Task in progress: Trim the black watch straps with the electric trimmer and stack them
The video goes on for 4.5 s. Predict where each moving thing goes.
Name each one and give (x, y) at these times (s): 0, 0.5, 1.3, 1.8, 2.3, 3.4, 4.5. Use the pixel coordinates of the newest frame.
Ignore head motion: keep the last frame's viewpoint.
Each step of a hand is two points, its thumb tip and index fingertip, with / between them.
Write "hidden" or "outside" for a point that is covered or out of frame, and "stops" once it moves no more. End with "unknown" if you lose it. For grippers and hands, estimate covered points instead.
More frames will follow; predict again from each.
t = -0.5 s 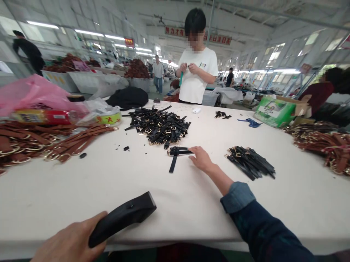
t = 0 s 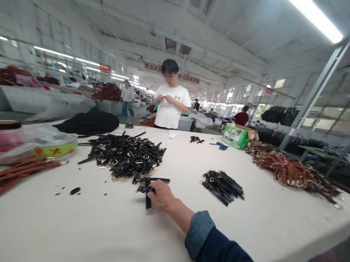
black watch strap with gold buckle: (149, 190) outside outside outside outside outside outside
right hand: (149, 196)/(148, 190) outside outside outside outside outside outside

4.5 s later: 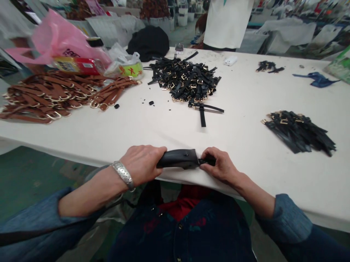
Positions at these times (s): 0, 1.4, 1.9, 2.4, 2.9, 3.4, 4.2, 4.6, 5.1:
black electric trimmer: (177, 159) (170, 158) (176, 151) (187, 159) (183, 150) (186, 159) (186, 160) (179, 148) (183, 160)
left hand: (160, 165)/(161, 160) (152, 167)/(153, 161) (158, 160)/(156, 153) (167, 165)/(167, 159) (167, 158)/(165, 152) (167, 165)/(166, 159) (166, 166)/(166, 161) (163, 158)/(162, 152) (165, 167)/(165, 160)
right hand: (203, 165)/(203, 162) (208, 166)/(206, 163) (207, 166)/(206, 162) (209, 167)/(206, 161) stops

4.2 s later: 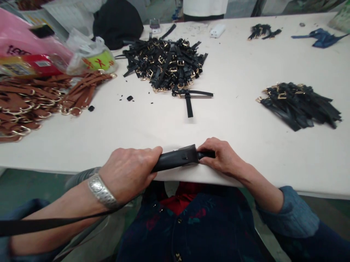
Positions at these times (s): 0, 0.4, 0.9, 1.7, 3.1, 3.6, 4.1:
black electric trimmer: (175, 158) (166, 145) (173, 158) (165, 154) (168, 162) (166, 147) (161, 154)
left hand: (151, 169)/(152, 163) (148, 161)/(148, 153) (152, 170)/(152, 162) (145, 165)/(146, 157) (147, 172)/(148, 166) (147, 162)/(146, 153) (141, 167)/(144, 160)
right hand: (203, 159)/(198, 154) (204, 159)/(198, 153) (204, 159)/(198, 153) (203, 160)/(198, 153) (204, 158)/(196, 143) (204, 158)/(196, 145) (203, 158)/(199, 153)

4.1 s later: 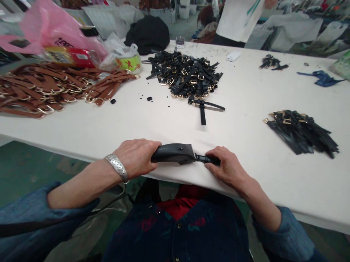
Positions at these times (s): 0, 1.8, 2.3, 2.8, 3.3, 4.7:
black electric trimmer: (173, 154) hidden hidden (151, 159) (166, 155) (170, 154)
black watch strap with gold buckle: (206, 159) (301, 137) stops
black watch strap with gold buckle: (209, 104) (209, 104) (202, 105) (197, 153) (203, 156) (201, 153)
right hand: (209, 164)/(207, 159) (208, 112)/(210, 105) (200, 110)/(197, 104) (193, 156)/(191, 152) (198, 159)/(195, 156) (196, 152)/(196, 153)

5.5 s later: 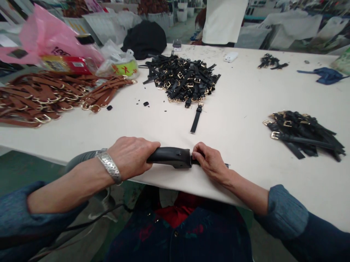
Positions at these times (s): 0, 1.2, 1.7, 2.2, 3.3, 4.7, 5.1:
black electric trimmer: (169, 156) hidden hidden (165, 156) (170, 156) (178, 172) (182, 169)
black watch strap with gold buckle: (200, 158) hidden hidden (204, 159) (205, 161) (204, 162) (209, 160)

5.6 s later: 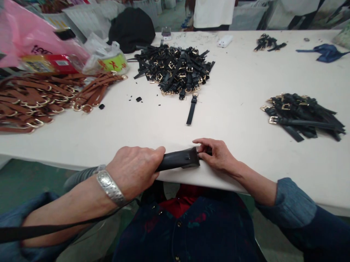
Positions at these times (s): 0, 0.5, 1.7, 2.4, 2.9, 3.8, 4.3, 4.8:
black electric trimmer: (178, 159) (175, 155) (164, 153) (158, 152) (154, 162) (167, 164) (180, 156) (162, 162)
black watch strap with gold buckle: (206, 151) (203, 154) (202, 155) (198, 155) (195, 162) (204, 160) (208, 159) (203, 162)
left hand: (154, 169)/(154, 162) (154, 165)/(154, 159) (143, 165)/(142, 157) (142, 164)/(142, 157) (135, 177)/(137, 168) (145, 178)/(146, 171) (159, 163)/(160, 158) (140, 174)/(142, 169)
right hand: (201, 155)/(192, 145) (204, 153)/(192, 142) (201, 158)/(195, 155) (198, 158)/(195, 155) (201, 166)/(196, 167) (206, 164)/(202, 160) (207, 163)/(203, 161) (207, 164)/(204, 164)

